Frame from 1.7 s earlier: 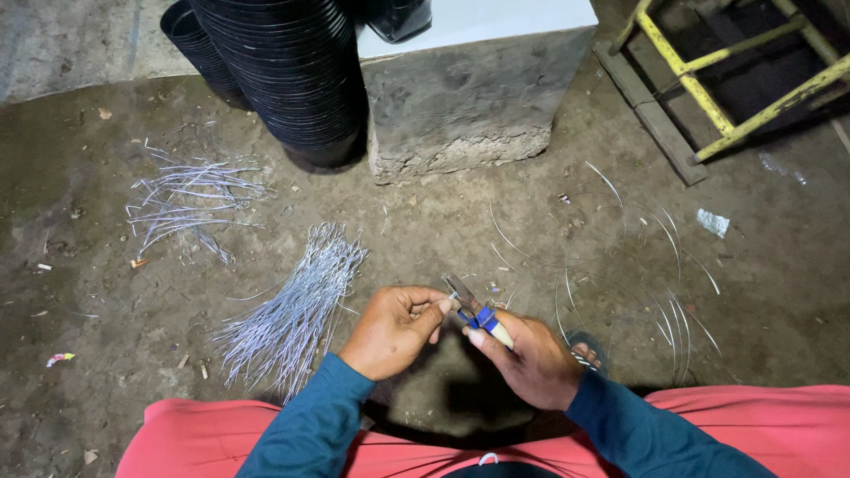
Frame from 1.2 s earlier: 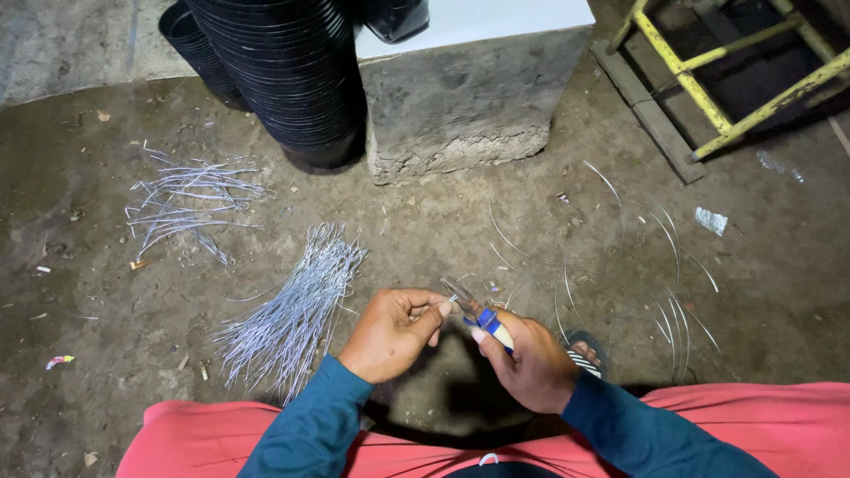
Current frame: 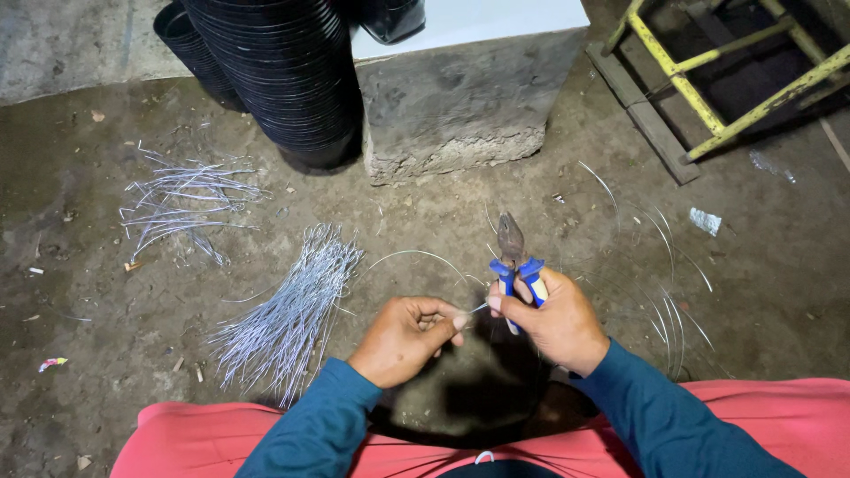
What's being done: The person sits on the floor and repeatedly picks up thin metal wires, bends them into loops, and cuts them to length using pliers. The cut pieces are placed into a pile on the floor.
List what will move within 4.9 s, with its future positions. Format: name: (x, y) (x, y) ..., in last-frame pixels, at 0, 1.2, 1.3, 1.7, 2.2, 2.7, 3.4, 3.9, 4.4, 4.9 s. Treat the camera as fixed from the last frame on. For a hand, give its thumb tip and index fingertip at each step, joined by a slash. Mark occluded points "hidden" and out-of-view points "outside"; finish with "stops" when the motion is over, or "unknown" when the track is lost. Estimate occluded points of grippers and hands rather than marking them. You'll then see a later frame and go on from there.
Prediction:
blue and cream handled pliers: (515, 264) (482, 308) (485, 308) (492, 328) (510, 336) (486, 364) (463, 391) stops
hooked wire bundle: (477, 309) (451, 277) (453, 277) (452, 289) (412, 273) hidden hidden hidden hidden hidden
long curved thin wire: (420, 252) (420, 252) (420, 252) (420, 252) (420, 252) (420, 252) (420, 252) (410, 245) (414, 238) (435, 226)
left hand: (460, 324)/(466, 324) (441, 290)/(447, 288) (442, 291)/(448, 289) (444, 299)/(446, 301) (398, 276)/(405, 264) (271, 231)/(252, 205) (331, 281)/(332, 269) (340, 284)/(342, 277) (345, 281)/(346, 282) (392, 238)/(388, 233)
right hand: (494, 300)/(495, 291) (480, 333)/(482, 309) (484, 332)/(483, 309) (491, 347)/(493, 361) (524, 350)/(534, 346) (492, 388)/(495, 382) (462, 276)/(470, 275) (466, 269)/(472, 269) (466, 276)/(473, 269) (484, 256)/(476, 250)

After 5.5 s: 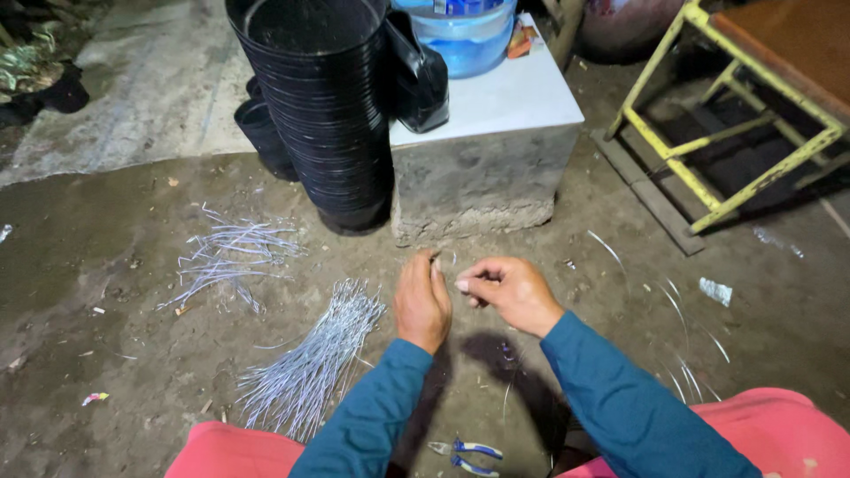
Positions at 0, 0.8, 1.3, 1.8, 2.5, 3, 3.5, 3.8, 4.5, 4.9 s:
hooked wire bundle: (442, 258) (459, 290) (475, 305) (477, 305) (492, 292) (489, 289) (470, 266) (462, 269) stops
left hand: (437, 267)/(436, 253) (454, 304)/(454, 292) (464, 323)/(471, 324) (459, 329)/(474, 337) (458, 327)/(475, 333) (456, 322)/(472, 328) (451, 309)/(464, 311) (444, 304)/(460, 306) stops
right hand: (464, 282)/(461, 284) (476, 288)/(471, 288) (489, 283)/(486, 283) (504, 271)/(497, 278) (545, 239)/(542, 243) (543, 239)/(542, 243) (509, 278)/(505, 275) (437, 402)/(436, 369) (432, 393)/(440, 371) (423, 395)/(428, 378)

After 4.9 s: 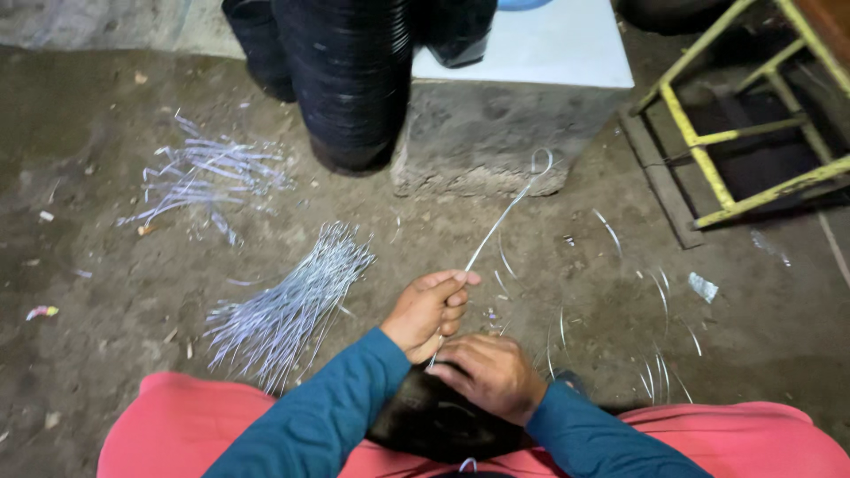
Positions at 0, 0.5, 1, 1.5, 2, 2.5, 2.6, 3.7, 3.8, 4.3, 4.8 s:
hooked wire bundle: (486, 239) (521, 265) (541, 277) (539, 291) (513, 293) (514, 293) (498, 299) (515, 303) (514, 301) (518, 297) (511, 289)
left hand: (460, 280)/(473, 283) (460, 301)/(467, 288) (474, 312)/(479, 308) (474, 326)/(479, 341) (512, 308)/(512, 295) (504, 311)/(515, 288) (511, 310)/(517, 288) (512, 309)/(515, 301) (510, 307)/(513, 301) (505, 304)/(509, 302) (497, 296)/(500, 292)
right hand: (432, 375)/(441, 358) (577, 256)/(568, 236) (636, 261)/(621, 240) (626, 263)/(617, 258) (532, 289)/(529, 287) (526, 292)/(522, 291) (527, 292)/(522, 291) (568, 294)/(542, 297) (566, 295)/(544, 298) (546, 303)/(542, 299) (539, 302)/(539, 289)

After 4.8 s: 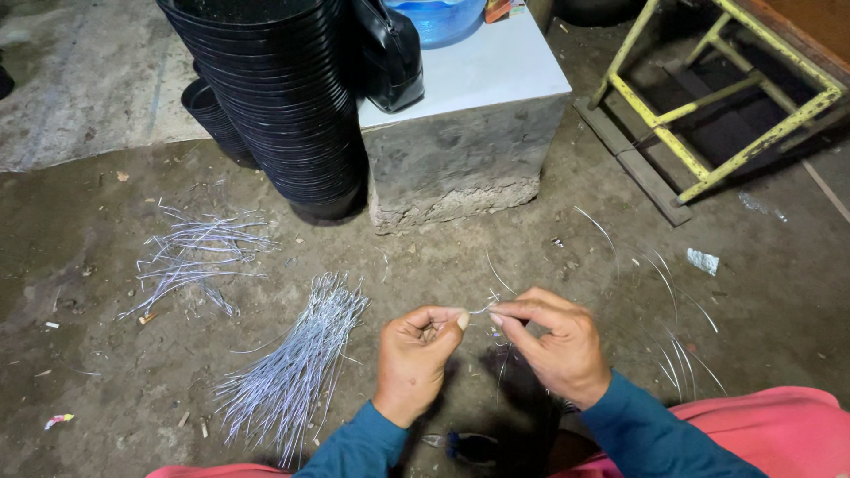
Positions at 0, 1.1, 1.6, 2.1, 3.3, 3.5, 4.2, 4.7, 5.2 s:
hooked wire bundle: (473, 312) (492, 355) (466, 324) (487, 356) (475, 354) (465, 333) (475, 361) (461, 332) (465, 329)
left hand: (463, 322)/(466, 316) (486, 363)/(487, 353) (460, 333)/(460, 321) (471, 362)/(475, 353) (466, 363)/(472, 354) (455, 343)/(457, 333) (462, 369)/(469, 361) (452, 338)/(453, 332) (455, 336)/(455, 326)
right hand: (499, 320)/(496, 308) (503, 336)/(504, 344) (486, 342)/(481, 337) (495, 342)/(491, 344) (485, 346)/(481, 350) (478, 349)/(473, 352) (487, 349)/(486, 351) (473, 343)/(470, 348) (474, 345)/(478, 338)

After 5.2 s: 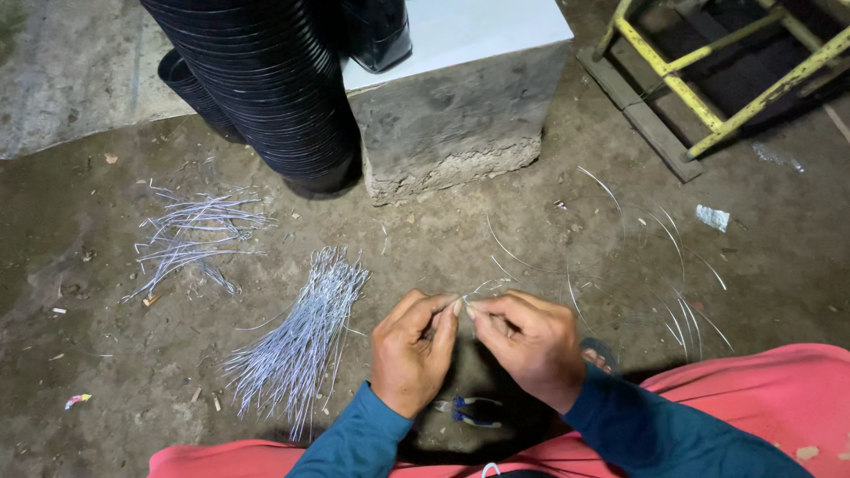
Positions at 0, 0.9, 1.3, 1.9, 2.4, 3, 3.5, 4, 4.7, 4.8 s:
hooked wire bundle: (464, 299) (487, 348) (467, 311) (463, 309) (463, 309) (476, 330) (478, 322) (453, 303) (370, 249) (366, 244)
left hand: (454, 307)/(453, 297) (475, 353)/(482, 351) (456, 322)/(461, 320) (453, 319)/(452, 315) (455, 320)/(453, 317) (471, 342)/(467, 336) (460, 334)/(461, 325) (422, 315)/(425, 294) (428, 305)/(437, 303) (427, 302)/(435, 300)
right hand: (475, 316)/(479, 308) (494, 336)/(494, 339) (480, 318)/(474, 322) (480, 318)/(477, 323) (494, 323)/(495, 301) (487, 329)/(493, 332) (499, 317)/(497, 318) (512, 297)/(512, 305) (461, 381)/(463, 373) (468, 416)/(470, 389)

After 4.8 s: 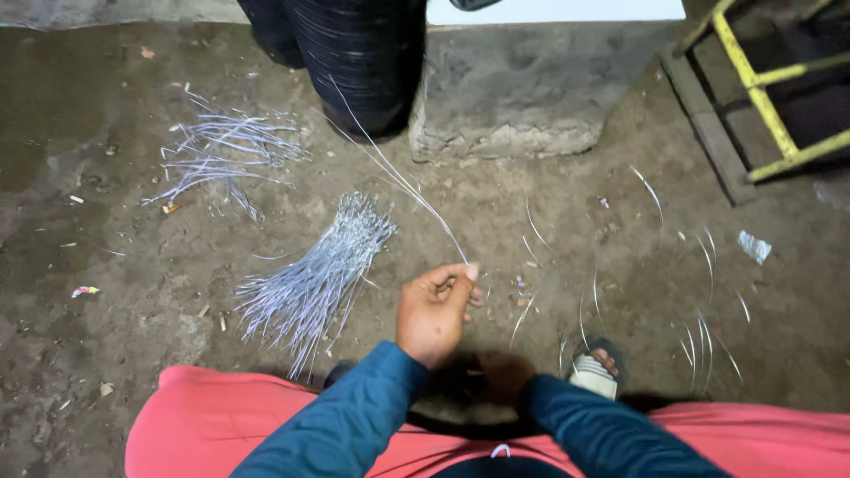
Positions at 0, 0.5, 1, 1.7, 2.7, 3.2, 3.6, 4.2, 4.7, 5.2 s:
blue and cream handled pliers: hidden hidden (491, 269) (493, 261) (522, 273) (533, 304) (533, 307) (529, 298) (527, 303) (525, 304)
hooked wire bundle: (420, 199) (462, 168) (465, 225) (469, 234) (481, 247) (474, 279) (480, 284) (480, 269) stops
long curved thin wire: hidden hidden hidden hidden hidden (536, 128) (552, 148) (544, 150) (566, 166) (548, 164)
left hand: (473, 274)/(479, 274) (474, 275)/(487, 267) (463, 268)/(471, 250) (469, 276)/(473, 251) (473, 275)/(481, 256) (467, 286)/(468, 275) (474, 291)/(476, 279) (477, 290)/(471, 269) (480, 292)/(475, 266) (472, 299)/(475, 265)
right hand: (472, 392)/(478, 366) (478, 400)/(465, 378) (487, 283)/(493, 267) (509, 278)/(510, 247) (536, 290)/(543, 270) (530, 328)/(527, 309) (530, 333)/(533, 315) (526, 328)/(537, 322) (521, 333)/(529, 322) (521, 334)/(531, 324)

